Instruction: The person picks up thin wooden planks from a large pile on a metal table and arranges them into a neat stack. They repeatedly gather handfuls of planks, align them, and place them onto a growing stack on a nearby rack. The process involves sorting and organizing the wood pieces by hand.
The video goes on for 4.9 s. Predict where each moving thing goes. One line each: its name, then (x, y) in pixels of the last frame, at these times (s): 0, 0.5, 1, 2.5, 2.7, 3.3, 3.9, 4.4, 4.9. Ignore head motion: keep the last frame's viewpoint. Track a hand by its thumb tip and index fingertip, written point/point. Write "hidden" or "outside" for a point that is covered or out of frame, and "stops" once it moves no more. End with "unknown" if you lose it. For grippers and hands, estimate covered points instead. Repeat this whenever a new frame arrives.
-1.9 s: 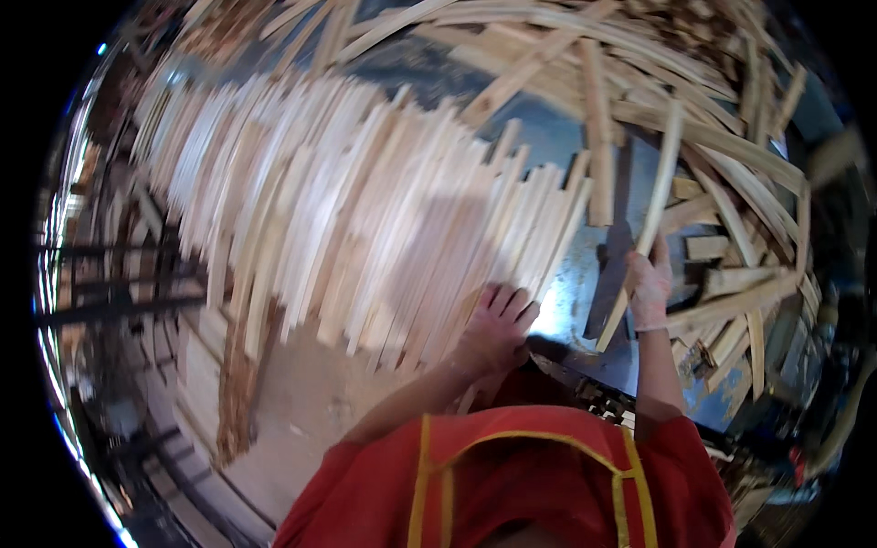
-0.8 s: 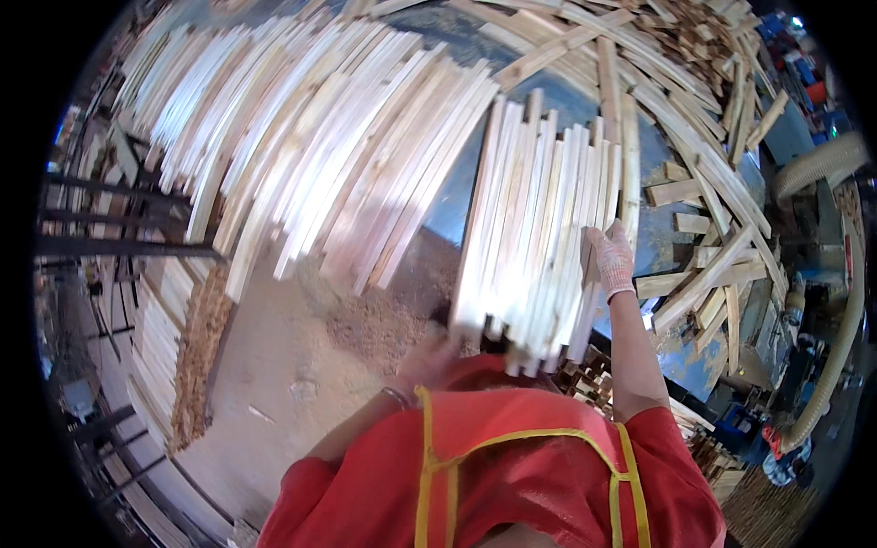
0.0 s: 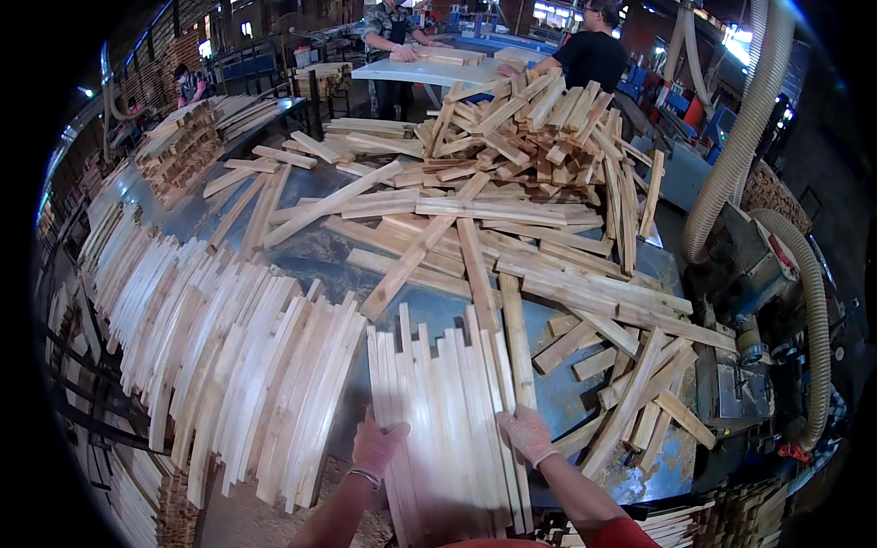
bundle of thin wooden planks: (445, 425) (431, 306) (416, 430) (417, 442) (415, 464) (411, 445) (250, 486) (148, 535) hidden
left hand: (405, 428)/(375, 408) (354, 390)/(295, 314) (340, 435)/(345, 412) (355, 486)/(339, 466) (351, 510)/(341, 489) (361, 500)/(326, 457) outside unknown
right hand: (499, 412)/(514, 416) (542, 382)/(553, 352) (476, 461)/(484, 428) (475, 446)/(496, 443) (482, 489)/(503, 476) (486, 495)/(472, 495) (317, 511)/(316, 502) (195, 532)/(196, 518) (136, 513)/(139, 511)

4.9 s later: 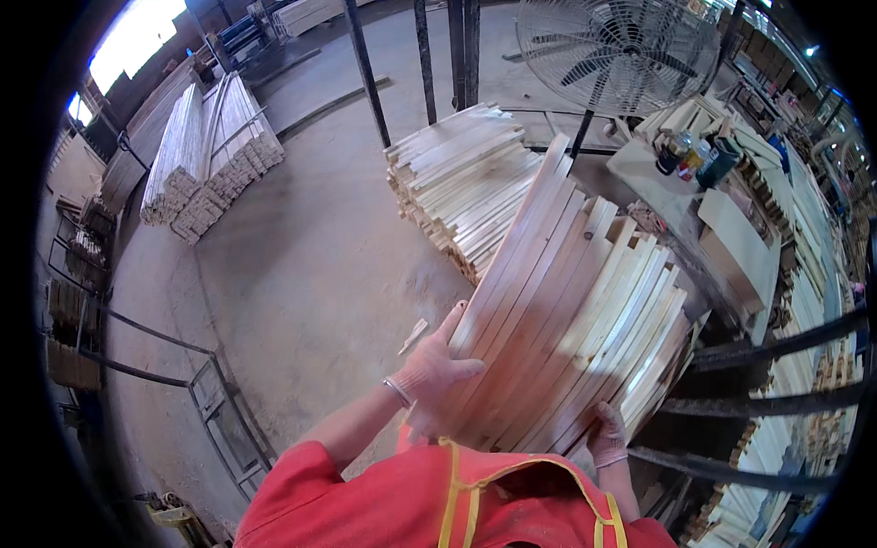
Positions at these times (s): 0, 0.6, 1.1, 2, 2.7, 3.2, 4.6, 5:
bundle of thin wooden planks: (562, 329) (502, 213) (523, 222) hidden hidden hidden hidden hidden
left hand: (481, 370)/(456, 305) (475, 189)/(467, 176) (488, 210)/(500, 190) (526, 534)/(556, 541) outside outside outside outside
right hand: (599, 408)/(598, 399) (531, 259)/(540, 265) (512, 240)/(535, 248) outside outside outside outside outside

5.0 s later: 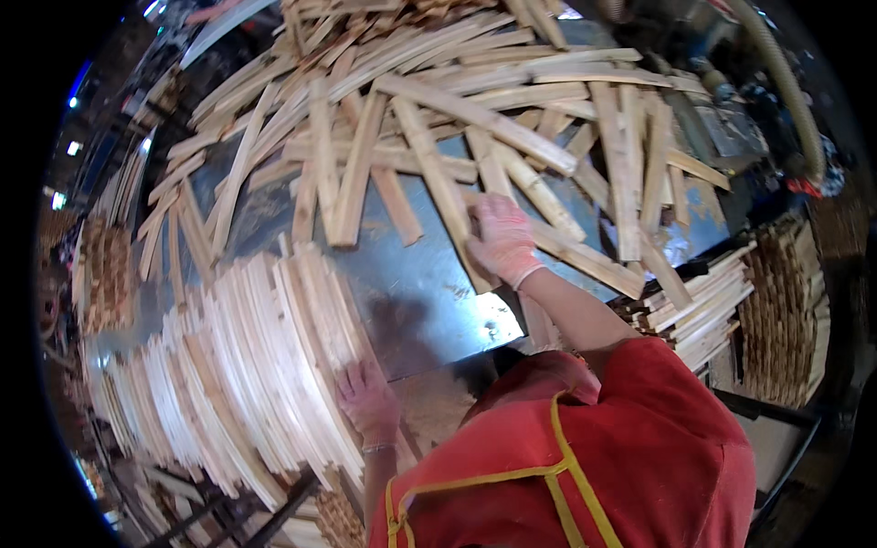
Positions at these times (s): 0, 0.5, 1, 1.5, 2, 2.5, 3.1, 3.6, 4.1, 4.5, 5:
thin wooden plank: (502, 219) (464, 261) (366, 323) hidden hidden hidden hidden hidden hidden hidden hidden
thin wooden plank: (359, 164) (359, 164) (359, 164) (394, 199) (381, 314) (381, 314) hidden hidden hidden hidden hidden
thin wooden plank: (438, 185) (438, 185) (438, 185) (438, 185) (434, 187) (377, 305) hidden hidden hidden hidden hidden
brownish wooden plank: (384, 175) (384, 175) (384, 175) (384, 175) (384, 175) (384, 175) (388, 197) (388, 313) hidden hidden hidden
thin wooden plank: (391, 158) (391, 158) (391, 158) (391, 158) (391, 158) (391, 158) (391, 158) (393, 190) (421, 333) (388, 292) (388, 292)
left hand: (382, 386)/(364, 361) (404, 385)/(375, 357) (391, 363)/(366, 336) (396, 365)/(367, 343) (405, 363)/(373, 337) (408, 349)/(373, 328) (407, 354)/(377, 332) (417, 355)/(388, 328) stops
right hand: (473, 234)/(478, 208) (466, 312)/(484, 271) (394, 256)/(396, 254) (395, 243)/(391, 233) (453, 253)/(454, 217) (421, 367)/(403, 358) (405, 266)/(404, 218) (432, 255)/(424, 222) (449, 378)/(440, 343) (499, 147)/(497, 119) (480, 230)/(474, 190)

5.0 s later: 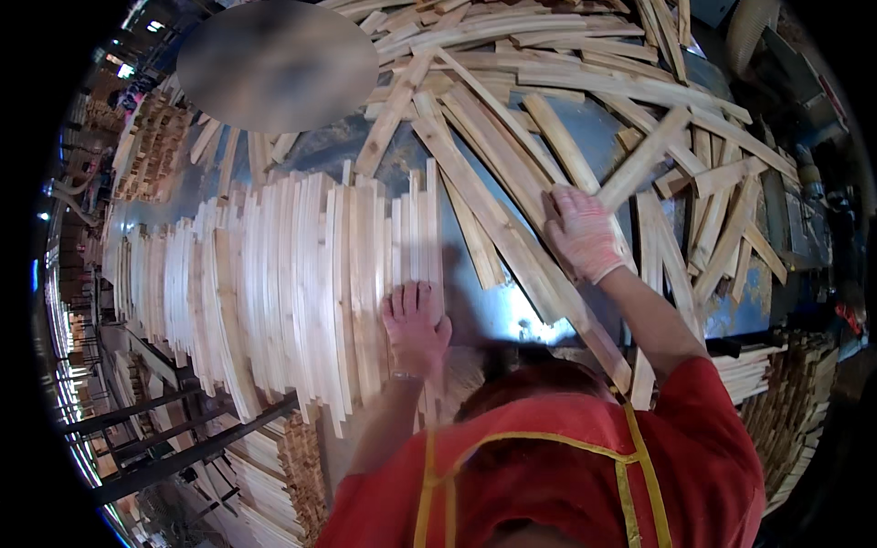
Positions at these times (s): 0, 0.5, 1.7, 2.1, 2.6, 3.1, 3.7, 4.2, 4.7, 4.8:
flat wooden plank: (466, 226) hidden (478, 236) (489, 269) (441, 279) hidden hidden hidden hidden hidden
long wooden plank: (528, 178) (479, 208) (688, 402) hidden hidden hidden hidden hidden hidden hidden
thin wooden plank: hidden hidden hidden (704, 323) (578, 304) (435, 302) (435, 302) hidden hidden hidden
thin wooden plank: hidden hidden hidden hidden (485, 193) (464, 192) (498, 275) (477, 285) (489, 278) (489, 278)
thin wooden plank: hidden hidden hidden hidden hidden (495, 173) (496, 180) (498, 285) (524, 260) (517, 254)
thin wooden plank: hidden hidden hidden hidden hidden (354, 275) (391, 282) hidden hidden hidden
left hand: (444, 317)/(424, 284) (484, 313)/(466, 273) (493, 242)/(494, 237) (493, 316)/(462, 286) (450, 335)/(430, 309) (396, 344)/(364, 314) (402, 334)/(384, 303) (445, 352)/(429, 323) (503, 359)/(498, 331) (498, 358)/(496, 330)
right hand: (549, 227)/(557, 185) (518, 325)/(531, 282) (682, 417)/(682, 415) (673, 377)/(684, 355) (596, 333)/(605, 301) (479, 265)/(484, 227) (538, 227)/(537, 203) (504, 329)/(512, 291) (516, 305)/(542, 267) (512, 305)/(538, 262)

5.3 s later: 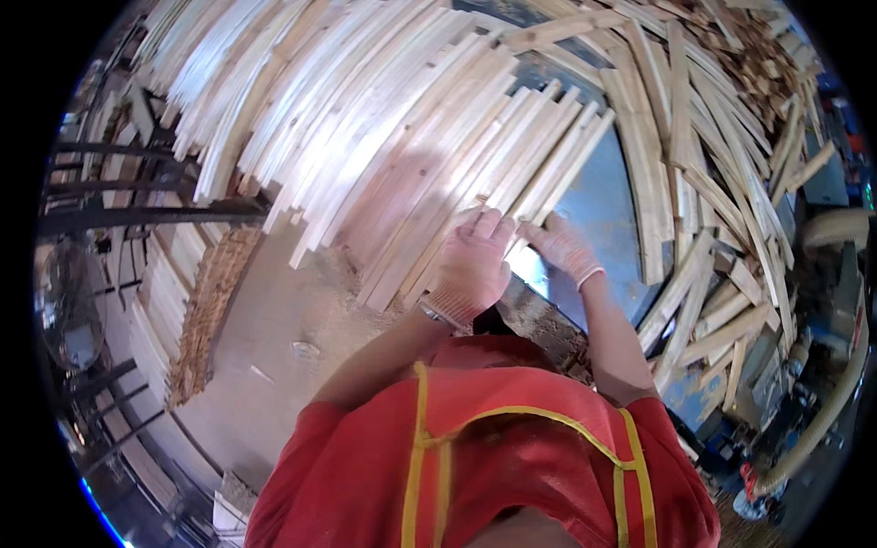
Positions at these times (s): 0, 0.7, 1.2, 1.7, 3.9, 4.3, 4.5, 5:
bundle of pale wooden planks: (500, 199) (537, 209) (638, 100) (523, 214) (435, 205) stops
bundle of thin wooden planks: hidden hidden hidden hidden (437, 90) outside outside (229, 155)
left hand: (498, 257)/(510, 222) (463, 215)/(436, 211) (582, 126)/(525, 52) (457, 184)/(475, 141) (355, 71)/(349, 50) (375, 83)/(360, 44) (370, 109)/(345, 70) (204, 374)/(153, 337)
right hand: (526, 234)/(547, 220) (580, 185)/(599, 182) (665, 143)/(684, 123) (569, 247)/(597, 211) (472, 77)/(506, 68) (537, 85)/(579, 47) (533, 102)/(548, 77) (246, 278)/(246, 214)

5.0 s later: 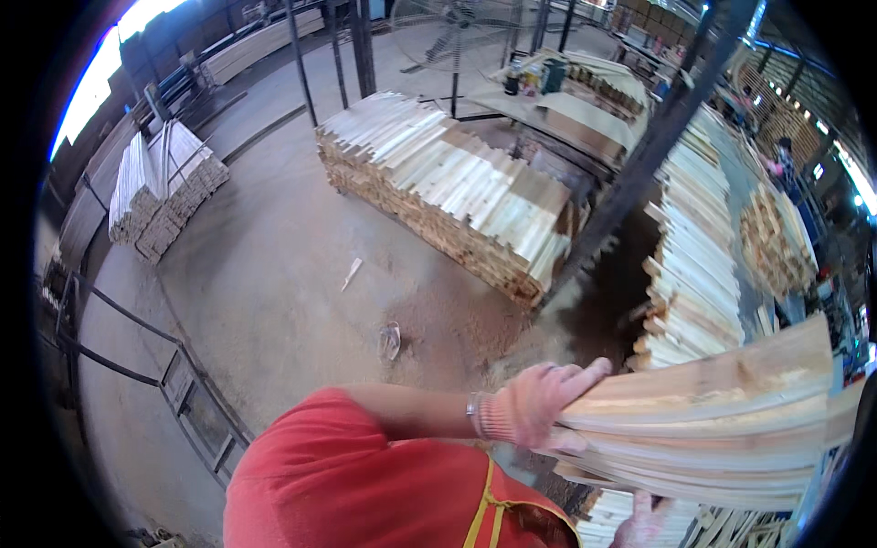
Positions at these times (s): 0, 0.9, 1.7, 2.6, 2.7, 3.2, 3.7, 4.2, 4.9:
bundle of pale wooden planks: (630, 521) (630, 521) (630, 521) (630, 521) (630, 521) (630, 521) (630, 521) (630, 535) outside
bundle of thin wooden planks: (692, 425) (497, 177) (451, 187) (482, 193) (482, 193) hidden hidden hidden hidden
narrow wooden plank: hidden hidden (436, 146) (477, 169) (468, 170) hidden hidden hidden hidden
left hand: (577, 454)/(598, 358) (440, 176)/(426, 150) (422, 163)/(418, 151) (474, 178)/(470, 174) (464, 177)/(461, 170) (495, 279)/(513, 286) (530, 459)/(541, 457) (571, 491)/(551, 487) (635, 519)/(634, 497)
right hand: (647, 488)/(673, 472) (505, 219)/(511, 216) (470, 189)/(475, 197) (467, 367)/(485, 382) (459, 393)/(477, 416) (459, 367)/(464, 391) (516, 539)/outside outside outside

